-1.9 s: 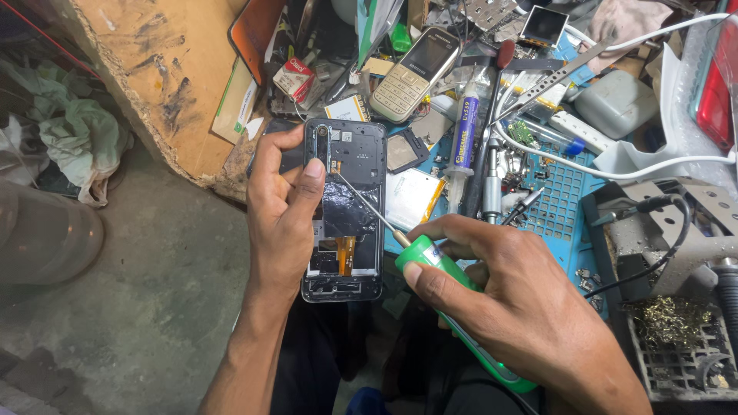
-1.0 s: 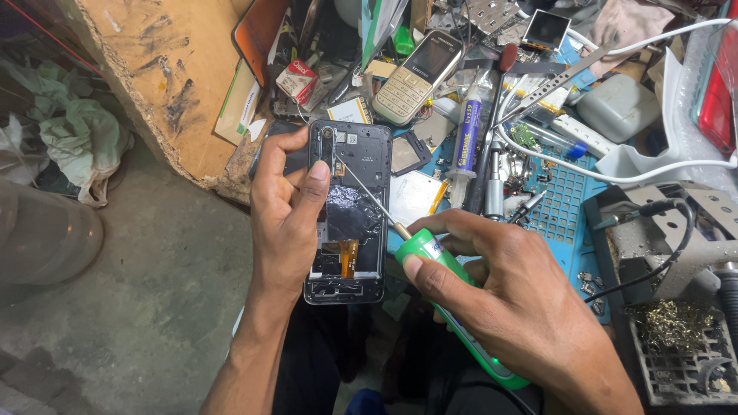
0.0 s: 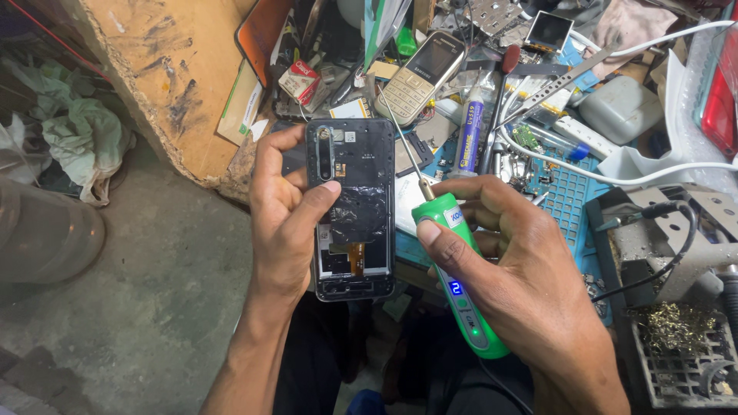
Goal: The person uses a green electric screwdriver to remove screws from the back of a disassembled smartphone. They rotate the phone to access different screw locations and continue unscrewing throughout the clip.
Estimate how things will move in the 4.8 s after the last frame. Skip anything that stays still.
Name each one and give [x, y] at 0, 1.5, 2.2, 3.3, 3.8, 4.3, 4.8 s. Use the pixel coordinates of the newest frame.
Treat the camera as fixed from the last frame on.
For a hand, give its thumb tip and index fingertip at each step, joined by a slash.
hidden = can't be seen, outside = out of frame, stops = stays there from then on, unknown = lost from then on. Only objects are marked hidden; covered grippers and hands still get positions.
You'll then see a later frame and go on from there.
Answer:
black smartphone with back cover removed: [352, 209] [333, 192] [332, 192] [341, 198] stops
green electric screwdriver: [458, 272] [454, 327] [450, 328] [441, 309] stops
left hand: [336, 181]/[312, 128] [312, 165]/[280, 110] [311, 165]/[280, 112] [320, 170]/[292, 113] [328, 168]/[294, 110] stops
right hand: [423, 232]/[433, 198] [405, 280]/[413, 265] [401, 282]/[407, 264] [401, 263]/[405, 238] [397, 269]/[404, 246] [401, 268]/[407, 243] [401, 266]/[405, 240]

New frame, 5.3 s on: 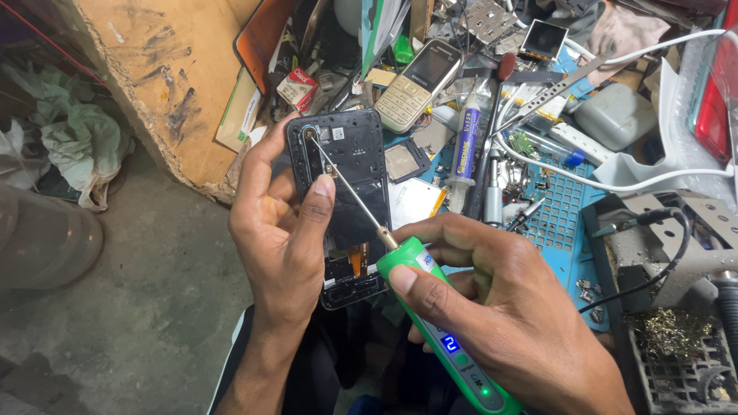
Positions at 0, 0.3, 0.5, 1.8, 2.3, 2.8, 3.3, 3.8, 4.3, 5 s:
green electric screwdriver: [441, 323] [441, 321] [437, 326] [441, 332] [440, 332] [447, 336] [442, 326] [449, 326] [452, 319] [462, 311]
left hand: [327, 178]/[292, 123] [328, 178]/[295, 120] [333, 179]/[297, 120] [336, 181]/[301, 126] [342, 182]/[308, 128] [341, 183]/[310, 130] [345, 184]/[317, 132] [346, 185]/[319, 131] [345, 186]/[316, 133] [338, 184]/[305, 133]
right hand: [401, 276]/[406, 253] [400, 272]/[403, 246] [393, 280]/[395, 253] [398, 284]/[401, 260] [396, 285]/[397, 259] [401, 288]/[409, 265] [402, 277]/[405, 254] [404, 278]/[409, 251] [413, 269]/[419, 244] [425, 256]/[426, 239]

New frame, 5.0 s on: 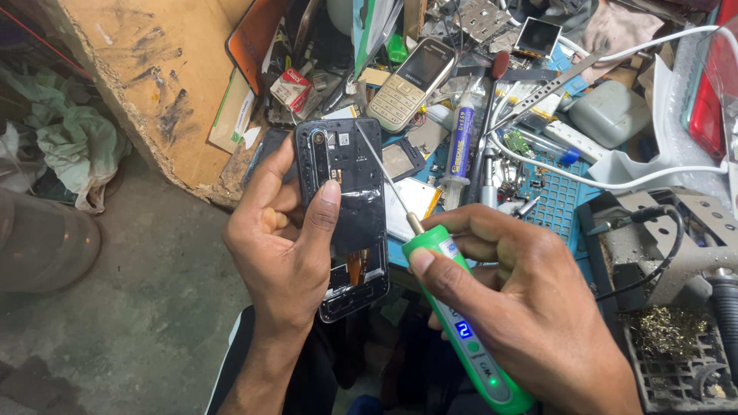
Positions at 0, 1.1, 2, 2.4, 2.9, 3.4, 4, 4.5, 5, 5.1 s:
right hand: [421, 257]/[422, 239] [425, 253]/[428, 238] [421, 258]/[425, 238] [425, 258]/[433, 239] [425, 259]/[438, 240] [423, 260]/[429, 241] [420, 264]/[431, 244] [429, 254]/[436, 241] stops

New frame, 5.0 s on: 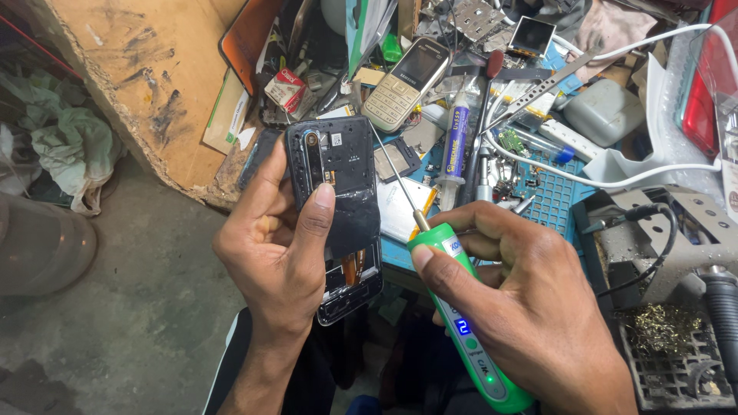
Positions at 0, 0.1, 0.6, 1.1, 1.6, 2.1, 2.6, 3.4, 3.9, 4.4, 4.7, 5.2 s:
black smartphone with back cover removed: [337, 217] [338, 217] [338, 217] [338, 217] [340, 218] [343, 219] [342, 220] [341, 220] [339, 224] [341, 226] [344, 232] [338, 238]
green electric screwdriver: [460, 309] [460, 309] [460, 310] [457, 314] [452, 324] [447, 330] [439, 333] [430, 332] [436, 295] [438, 302] [449, 319] [452, 291]
left hand: [325, 190]/[291, 132] [325, 189]/[293, 132] [327, 189]/[292, 131] [325, 188]/[293, 130] [328, 190]/[296, 132] [328, 189]/[297, 133] [328, 191]/[298, 136] [329, 190]/[295, 134] [293, 175]/[275, 137] [297, 171]/[298, 175] [290, 171]/[301, 189] [256, 168]/[277, 193]
right hand: [426, 255]/[431, 242] [426, 256]/[433, 243] [426, 257]/[434, 238] [420, 261]/[429, 241] [406, 278]/[424, 250] [401, 284]/[415, 253] [392, 294]/[405, 260] [381, 294]/[391, 258] [389, 279]/[402, 240] [389, 293]/[398, 248] [398, 302]/[400, 266] [398, 257]/[421, 211]

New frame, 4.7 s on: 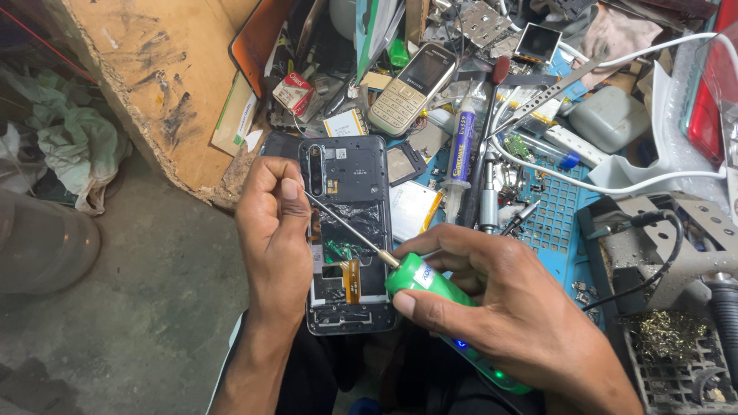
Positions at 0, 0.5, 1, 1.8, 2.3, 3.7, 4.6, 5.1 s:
black smartphone with back cover removed: [348, 234] [342, 239] [383, 232] [420, 202] [432, 194] [448, 176] [459, 169] [456, 169]
green electric screwdriver: [452, 322] [455, 294] [465, 275] [497, 261] [505, 256] [513, 250] [520, 247] [521, 247]
left hand: [296, 172]/[306, 191] [263, 170]/[283, 194] [254, 175]/[284, 205] [338, 180]/[336, 172] [322, 180]/[389, 210] [401, 239]/[392, 181] [407, 272]/[397, 162] [373, 249]/[396, 162]
right hand: [401, 304]/[403, 269] [402, 259]/[425, 214] [420, 254]/[456, 197] [449, 235]/[501, 180] [455, 228]/[514, 178] [463, 224]/[529, 178] [474, 217]/[542, 170] [476, 218]/[545, 168]

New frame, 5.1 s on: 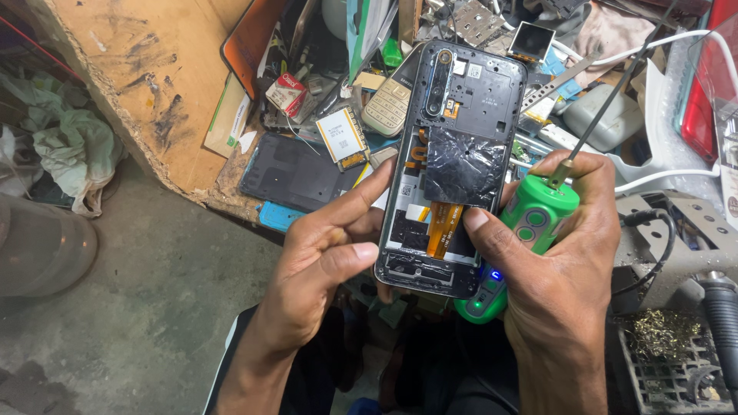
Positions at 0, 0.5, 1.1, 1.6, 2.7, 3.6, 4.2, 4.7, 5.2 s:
black smartphone with back cover removed: [452, 168] [454, 169] [377, 212] [369, 205] [341, 189] [330, 201] stops
green electric screwdriver: [517, 247] [521, 247] [472, 268] [473, 263] [475, 273] [464, 296] [466, 303] [465, 307] [458, 309]
left hand: [369, 249]/[392, 162] [377, 286]/[389, 174] [348, 197]/[346, 166] [321, 185]/[337, 156] [282, 178]/[288, 143] [282, 180]/[295, 150] [276, 180]/[291, 156] stops
right hand: [472, 217]/[540, 168] [474, 219]/[542, 169] [417, 244]/[460, 197] [423, 232]/[470, 189] [423, 244]/[456, 197] [424, 256]/[424, 216] [428, 273]/[425, 225] [425, 275]/[413, 237] [429, 297]/[414, 227]

